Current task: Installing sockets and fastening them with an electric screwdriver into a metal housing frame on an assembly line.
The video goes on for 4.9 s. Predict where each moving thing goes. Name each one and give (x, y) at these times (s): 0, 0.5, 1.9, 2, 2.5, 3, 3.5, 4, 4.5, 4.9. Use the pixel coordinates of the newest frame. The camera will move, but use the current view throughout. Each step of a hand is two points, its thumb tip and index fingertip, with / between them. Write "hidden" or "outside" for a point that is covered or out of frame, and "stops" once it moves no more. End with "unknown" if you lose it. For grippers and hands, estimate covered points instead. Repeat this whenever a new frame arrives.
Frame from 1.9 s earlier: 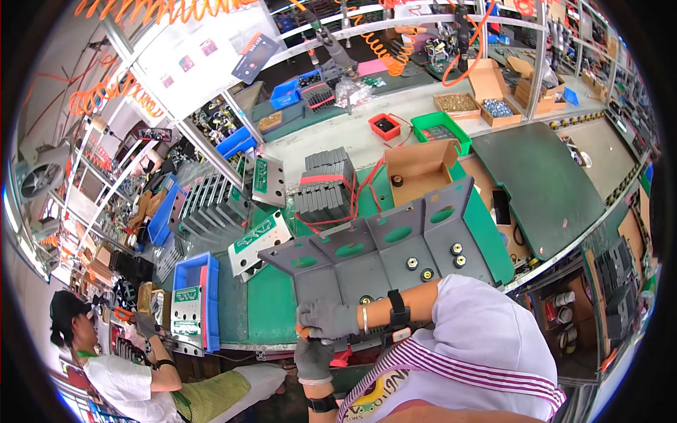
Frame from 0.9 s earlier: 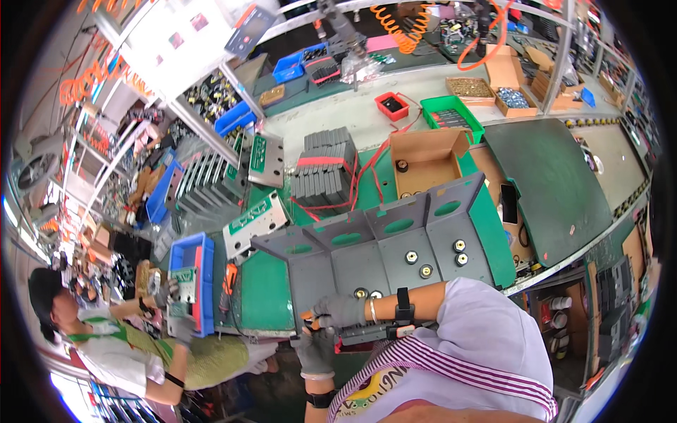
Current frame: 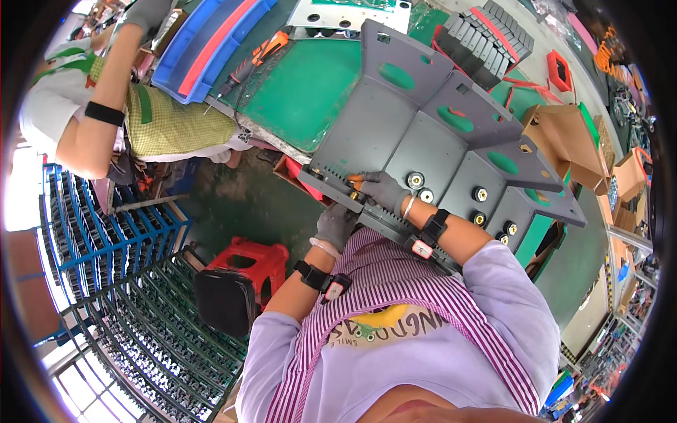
black socket with brass nut: (353, 197) (344, 199) hidden hidden hidden hidden hidden (348, 184) (358, 181) hidden
left hand: (355, 215)/(353, 208) (349, 206)/(349, 208) (341, 196)/(339, 202) (335, 190)/(342, 198) (326, 188)/(331, 196) (341, 196)/(337, 202) (341, 196)/(338, 197) (343, 194)/(339, 197) (350, 185)/(359, 188) (345, 202)/(346, 198)
right hand: (359, 186)/(352, 181) (354, 196)/(351, 191) (339, 180)/(344, 173) (343, 181)/(347, 177) (349, 186)/(340, 179) (341, 177)/(346, 171) (345, 185)/(342, 177) (338, 161)/(352, 178) (422, 158)/(423, 147) (416, 180)/(419, 164)

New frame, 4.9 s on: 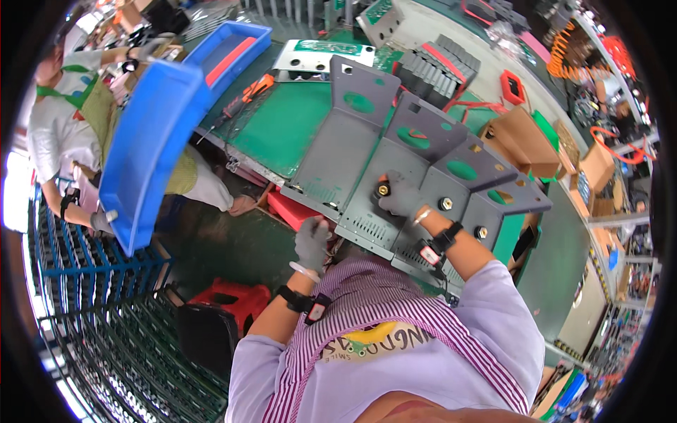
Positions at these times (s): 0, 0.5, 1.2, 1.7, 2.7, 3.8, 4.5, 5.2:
black socket with brass nut: (383, 190) (396, 221) (375, 268) (425, 320) (399, 391) (411, 399) (383, 377) (334, 246)
left hand: (321, 223)/(322, 221) (398, 233)/(389, 225) (362, 266)/(383, 259) (418, 317)/(426, 317) (388, 382)/(403, 376) (404, 393)/(416, 390) (376, 374)/(392, 369) (341, 255)/(334, 251)
right hand: (384, 198)/(385, 184) (403, 220)/(395, 213) (386, 260)/(381, 246) (435, 325)/(435, 311) (404, 397)/(407, 388) (417, 406)/(422, 397) (393, 378)/(393, 366) (365, 217)/(355, 212)

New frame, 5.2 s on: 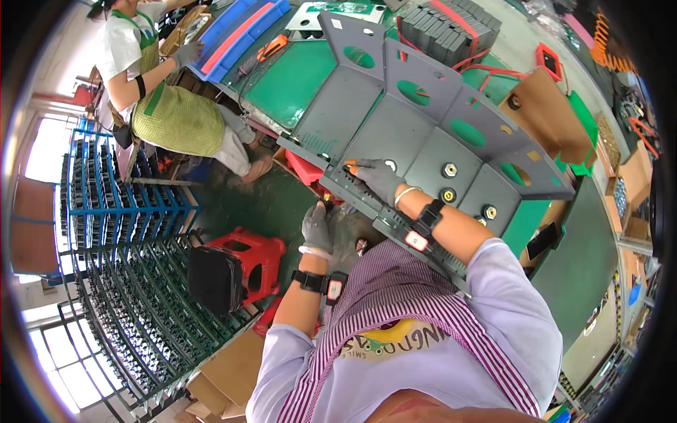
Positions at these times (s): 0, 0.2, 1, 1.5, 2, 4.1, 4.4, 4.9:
black socket with brass nut: (327, 200) (335, 184) (332, 181) (330, 182) (332, 179) hidden hidden hidden
black socket with brass nut: (389, 166) (389, 166) (389, 166) (389, 166) (389, 166) (389, 167) (359, 153) (360, 178)
left hand: (333, 211)/(328, 205) (340, 198)/(337, 192) (330, 188)/(337, 188) (329, 194)/(334, 195) (332, 189)/(337, 192) (334, 188)/(335, 185) (339, 175)/(333, 165) (373, 186)/(376, 184)
right hand: (356, 172)/(348, 167) (343, 175)/(336, 172) (340, 183)/(338, 178) (337, 183)/(336, 177) (342, 177)/(339, 173) (392, 168)/(389, 159) (385, 147)/(363, 136) (378, 166)/(382, 158)

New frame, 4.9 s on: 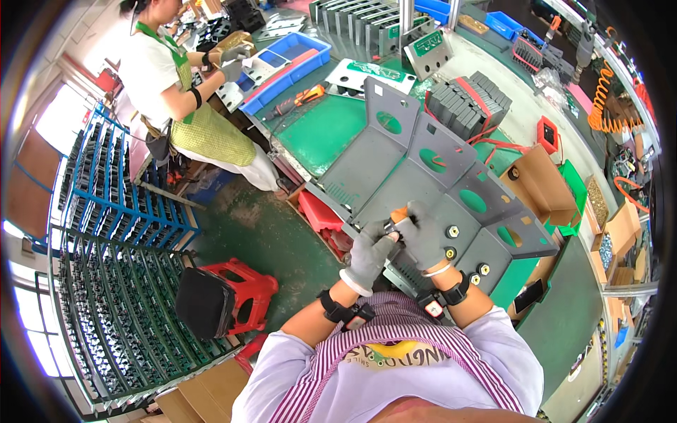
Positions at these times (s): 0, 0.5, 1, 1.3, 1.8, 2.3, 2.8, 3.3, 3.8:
black socket with brass nut: (389, 227) (376, 241) (374, 255) (358, 264) (377, 257) hidden hidden hidden hidden
grey metal housing frame: (409, 187) (409, 187) (409, 187) (409, 187) (408, 191) (396, 184) (396, 174) (392, 171) (409, 188)
left hand: (392, 237)/(395, 236) (365, 242)/(378, 240) (366, 255)/(379, 252) (351, 264)/(358, 265) (375, 274)/(375, 267) (352, 248)/(362, 250) unknown
right hand: (400, 220)/(404, 214) (391, 240)/(387, 227) (384, 259)/(380, 242) (396, 239)/(388, 232) (384, 245)/(378, 239) (361, 244)/(357, 237) (363, 219)/(365, 215) (372, 225)/(374, 223) (372, 253)/(368, 246)

